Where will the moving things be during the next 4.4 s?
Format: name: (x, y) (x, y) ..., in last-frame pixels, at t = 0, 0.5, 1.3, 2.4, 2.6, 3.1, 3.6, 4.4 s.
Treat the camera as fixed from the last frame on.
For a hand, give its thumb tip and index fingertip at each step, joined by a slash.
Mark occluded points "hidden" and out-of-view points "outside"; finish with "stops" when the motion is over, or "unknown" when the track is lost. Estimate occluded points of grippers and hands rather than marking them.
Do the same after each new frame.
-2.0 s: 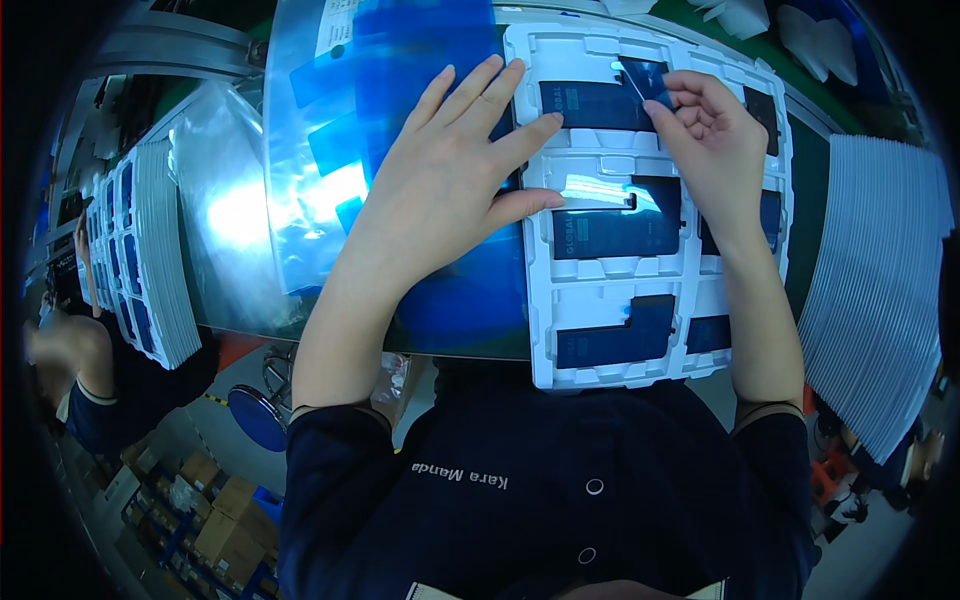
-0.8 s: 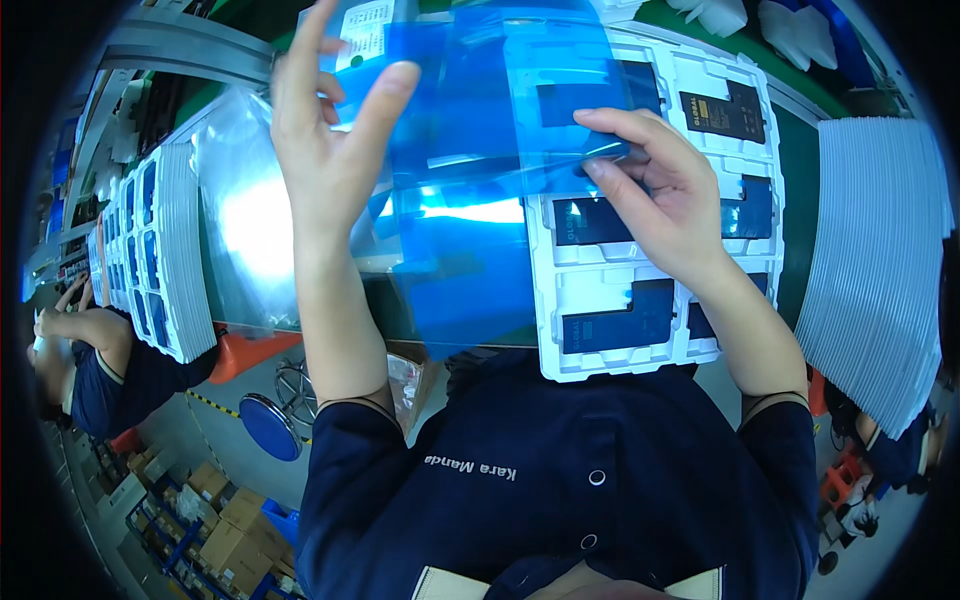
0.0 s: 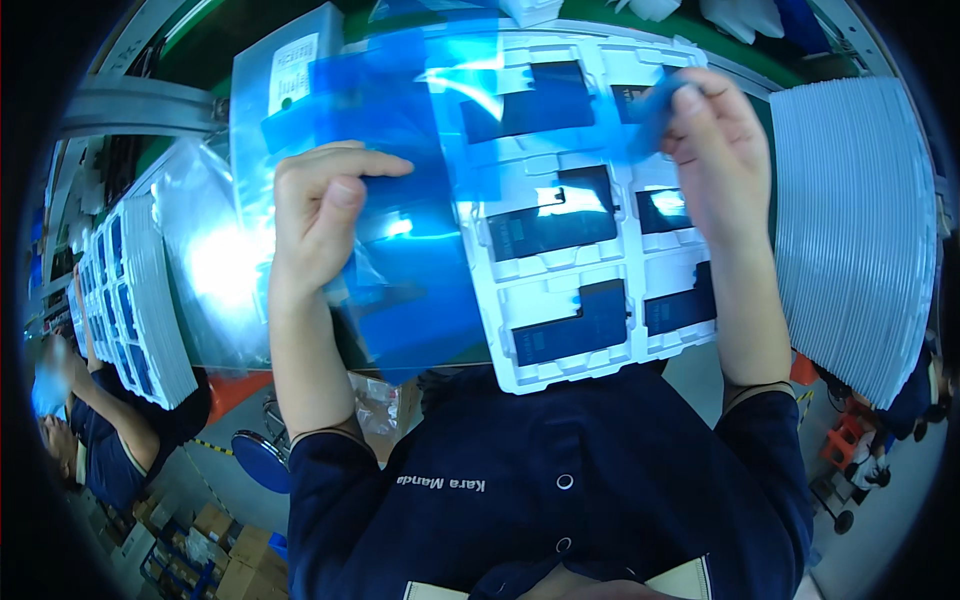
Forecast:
white plastic battery tray: (612, 207) (612, 207) (612, 207) (620, 205) (620, 203) (608, 207) (606, 202) (934, 343)
clear backing sheet for blue films: (413, 165) (418, 148) (421, 146) (400, 171) (401, 172) (373, 192) (362, 159) (360, 131)
blue protective film piece: (533, 108) (533, 108) (533, 108) (531, 101) (532, 98) (518, 109) (437, 117) hidden
blue protective film piece: (648, 117) (658, 102) (658, 103) (659, 95) (662, 89) (668, 87) (681, 47) hidden
left hand: (375, 171)/(396, 158) (309, 144)/(375, 137) (325, 140)/(378, 135) (304, 112)/(344, 104) (297, 108)/(337, 92) (326, 94)/(363, 103) (257, 94)/(312, 84) (209, 132)/(249, 90)
right hand: (670, 111)/(660, 78) (692, 98)/(697, 67) (692, 101)/(694, 72) (735, 279)/(753, 261) (743, 286)/(748, 289) (779, 331)/(756, 283) (795, 343)/(787, 289) (881, 476)/(891, 448)

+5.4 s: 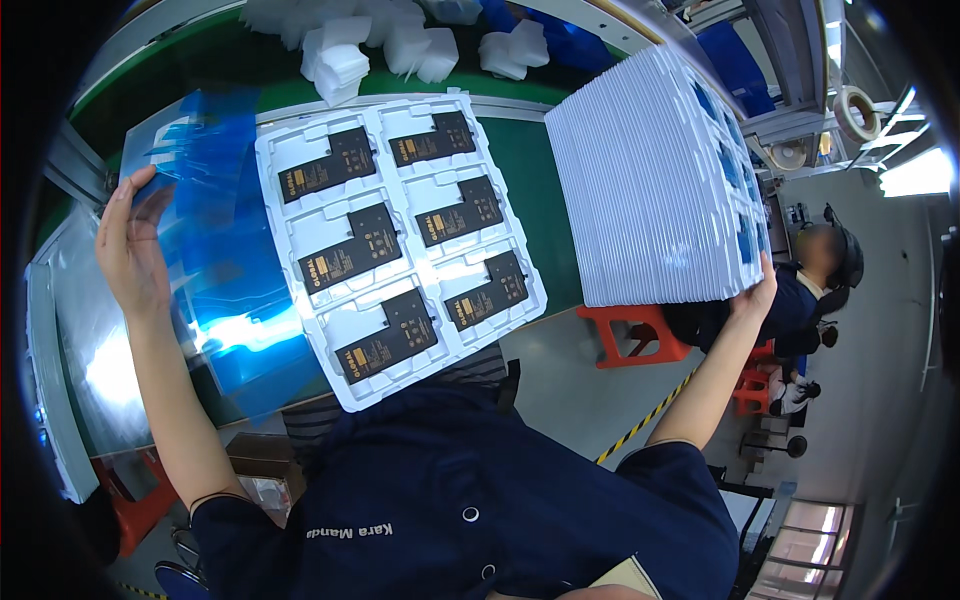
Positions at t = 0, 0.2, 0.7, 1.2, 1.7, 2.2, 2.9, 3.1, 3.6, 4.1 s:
white plastic battery tray: (732, 172) (728, 177) (731, 177) (730, 168) (731, 176) (703, 154) stops
clear backing sheet for blue films: (210, 195) (214, 192) (213, 191) (217, 192) (222, 191) (278, 200) (291, 235) (290, 247) (230, 215) (230, 217)
blue protective film piece: hidden hidden hidden hidden hidden hidden (313, 237) (320, 250) (391, 342) (391, 342)
left hand: (121, 196)/(144, 169) (122, 194)/(146, 168) (124, 194)/(147, 171) (131, 190)/(157, 170) (157, 191)/(173, 169) (270, 247)/(256, 156) (289, 259)/(288, 242) (294, 271)/(289, 252) (206, 175)/(237, 168) (181, 163)/(226, 167)
right hand: (760, 255)/(757, 243) (760, 260)/(754, 246) (760, 253)/(754, 240) (759, 248)/(753, 238) (772, 267)/(780, 270) (343, 242)/(344, 169) (359, 254)/(350, 235) (368, 259)/(360, 239) (428, 320)/(424, 299) (423, 326)/(421, 297)

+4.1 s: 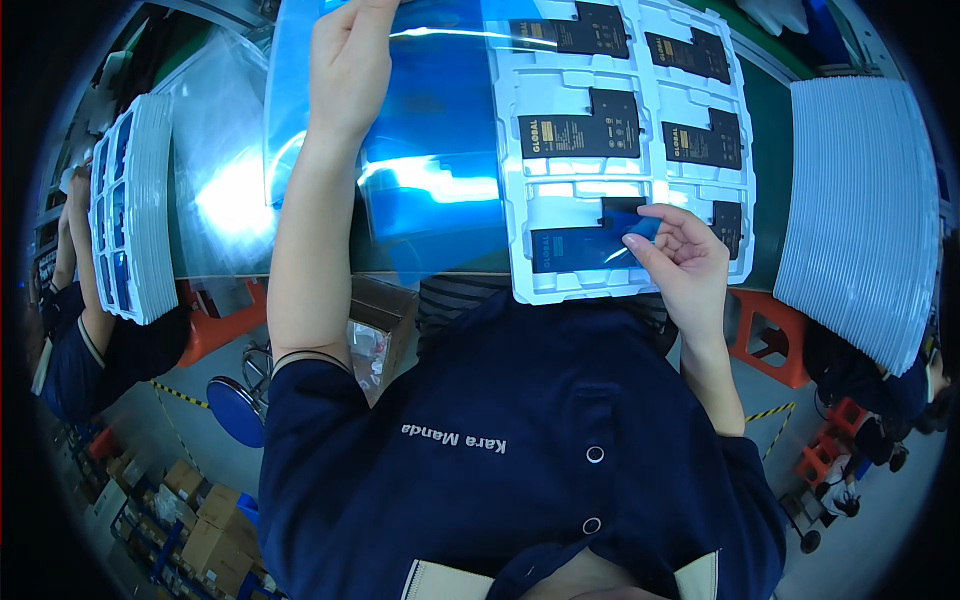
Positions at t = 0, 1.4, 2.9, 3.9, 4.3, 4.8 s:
clear backing sheet for blue films: (442, 45) (467, 54) (379, 74) (428, 49) (648, 208) (657, 287)
blue protective film piece: hidden hidden hidden hidden (635, 279) (669, 276)
left hand: outside (437, 3)/outside (228, 27)/(362, 25) (355, 16)/outside (583, 302)/(612, 210) (647, 298)/(660, 257)
right hand: (632, 242)/(639, 210) (629, 241)/(640, 202) (632, 127)/(638, 97) (619, 133)/(633, 88) (700, 273)/(769, 163) (704, 298)/(708, 282)

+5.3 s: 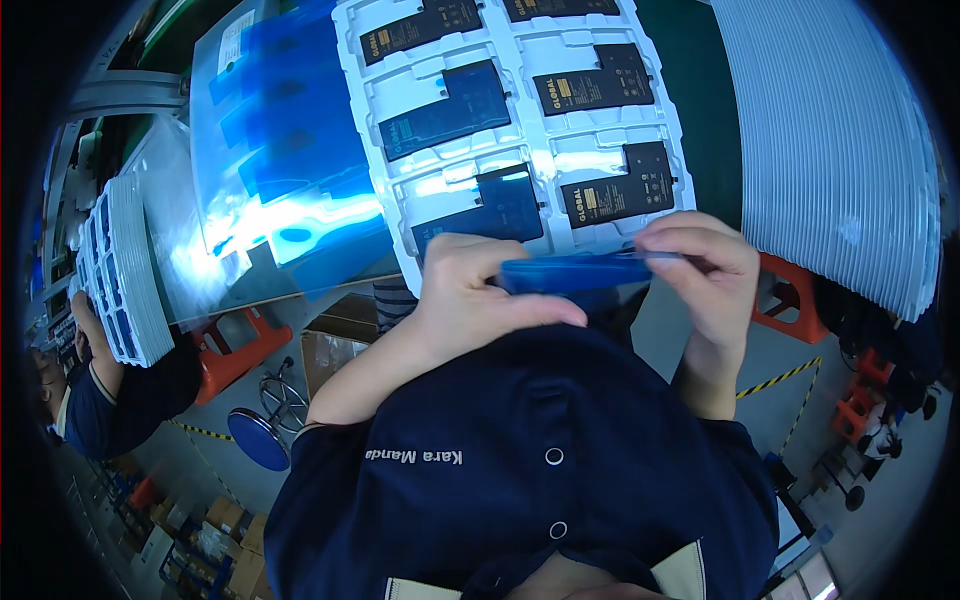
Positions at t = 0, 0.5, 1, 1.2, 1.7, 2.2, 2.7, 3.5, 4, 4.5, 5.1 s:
clear backing sheet for blue films: (570, 277) (589, 284) (593, 287) (592, 288) (550, 251) (463, 255) (227, 241) hidden hidden hidden hidden
blue protective film piece: (585, 270) (621, 192) stops
blue protective film piece: hidden hidden hidden hidden (566, 251) (466, 239) (474, 141) (603, 80) (596, 82) stops
left hand: (575, 300)/(546, 280) (564, 296)/(561, 279) (558, 277)/(558, 263) (556, 274)/(558, 260) (536, 257)/(524, 214) (447, 258)/(418, 202) (182, 216)/(185, 212) (549, 194)/(495, 92) (580, 181)/(512, 94) (579, 180)/(549, 108) (339, 190)/(297, 143)
right hand: (657, 261)/(651, 239) (664, 186)/(668, 158) (659, 189)/(664, 160) (652, 194)/(663, 159) (611, 244)/(599, 211) (539, 218)/(528, 177) (619, 126)/(615, 92) (656, 79)/(667, 35) (636, 75)/(647, 37) (635, 78)/(640, 44) (654, 86)/(654, 45)

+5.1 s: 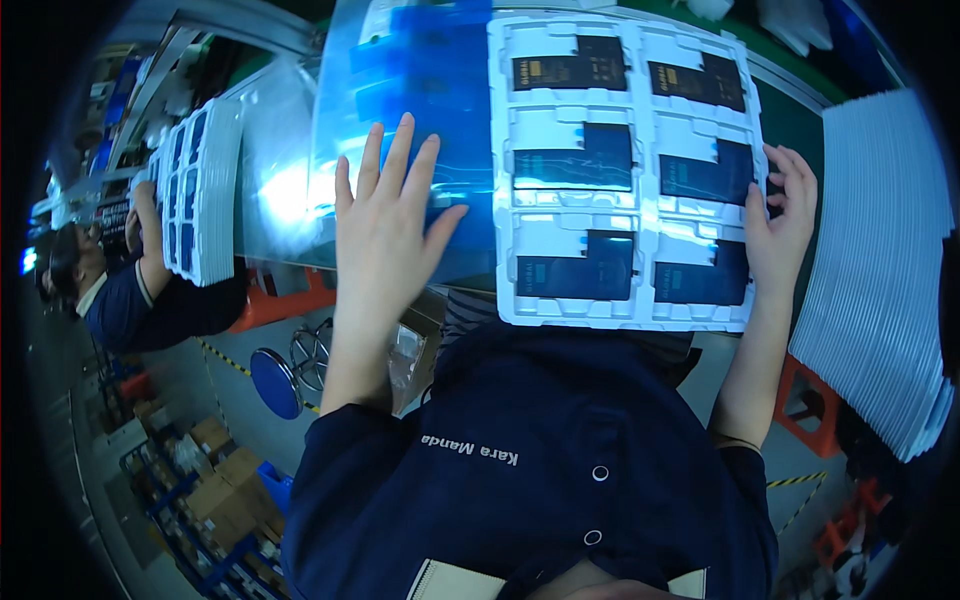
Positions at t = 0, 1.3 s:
clear backing sheet for blue films: (427, 150) (463, 92)
left hand: (459, 199)/(432, 143) (437, 116)/(431, 104)
right hand: (755, 187)/(765, 150) (507, 96)/(510, 88)

